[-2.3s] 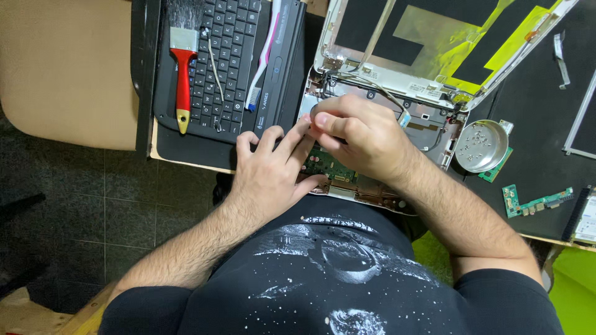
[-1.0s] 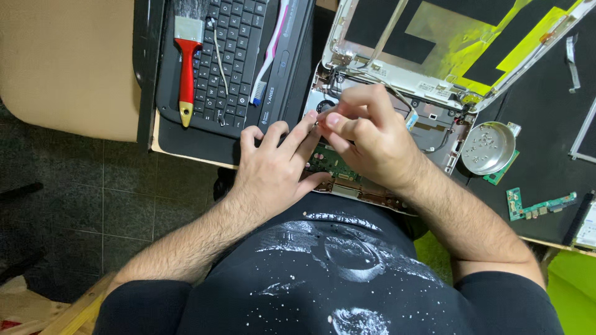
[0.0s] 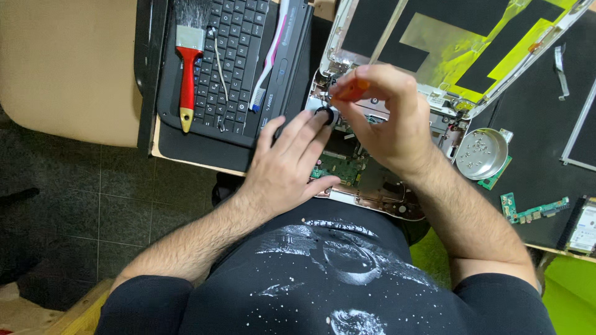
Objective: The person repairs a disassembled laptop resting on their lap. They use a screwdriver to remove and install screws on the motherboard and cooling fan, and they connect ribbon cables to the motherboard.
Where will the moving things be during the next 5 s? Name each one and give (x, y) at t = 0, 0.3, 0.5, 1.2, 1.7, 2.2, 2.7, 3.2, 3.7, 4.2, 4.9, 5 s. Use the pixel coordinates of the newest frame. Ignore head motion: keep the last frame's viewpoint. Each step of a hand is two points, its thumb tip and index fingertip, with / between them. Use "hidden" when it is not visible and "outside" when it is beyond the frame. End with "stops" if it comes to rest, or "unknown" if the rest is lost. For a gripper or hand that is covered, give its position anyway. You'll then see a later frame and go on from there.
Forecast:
orange-red handled screwdriver: (349, 91) (338, 81) (334, 82) (334, 81) (331, 81) (327, 88) (328, 84) (425, 91) (416, 109) (407, 113) stops
left hand: (345, 180)/(329, 129) (350, 186)/(333, 126) (352, 186)/(333, 126) (349, 182)/(333, 125) (349, 183)/(332, 126) (346, 181)/(334, 120) (346, 182)/(334, 121) (340, 123)/(341, 111) (345, 113)/(337, 111) (344, 114)/(347, 105) (348, 109)/(338, 112) (349, 106)/(338, 110)
right hand: (337, 94)/(357, 68) (329, 89)/(346, 65) (326, 88)/(344, 67) (326, 86)/(343, 68) (327, 86)/(343, 71) (321, 91)/(336, 76) (320, 91)/(338, 78) (400, 96)/(457, 78) (390, 122)/(439, 99) (384, 125)/(428, 101) stops

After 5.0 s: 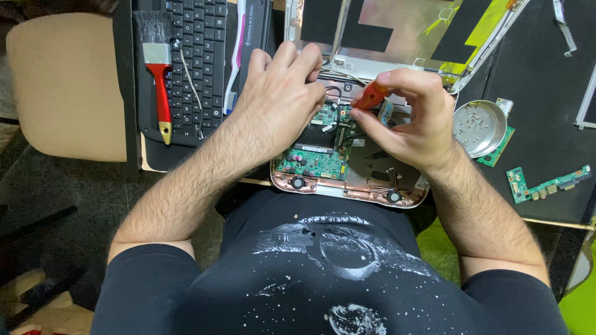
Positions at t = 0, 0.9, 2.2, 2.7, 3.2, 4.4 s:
orange-red handled screwdriver: (372, 96) (370, 97) (379, 92) (375, 116) (362, 123) (354, 128)
left hand: (318, 96)/(308, 102) (317, 99)/(317, 98) (312, 113)/(303, 100) (330, 120)/(322, 111) (332, 114)/(322, 109) (321, 119)/(321, 116)
right hand: (351, 111)/(384, 79) (351, 110)/(382, 80) (361, 108)/(399, 73) (354, 108)/(351, 96) (349, 108)/(342, 104) (333, 117)/(335, 116)

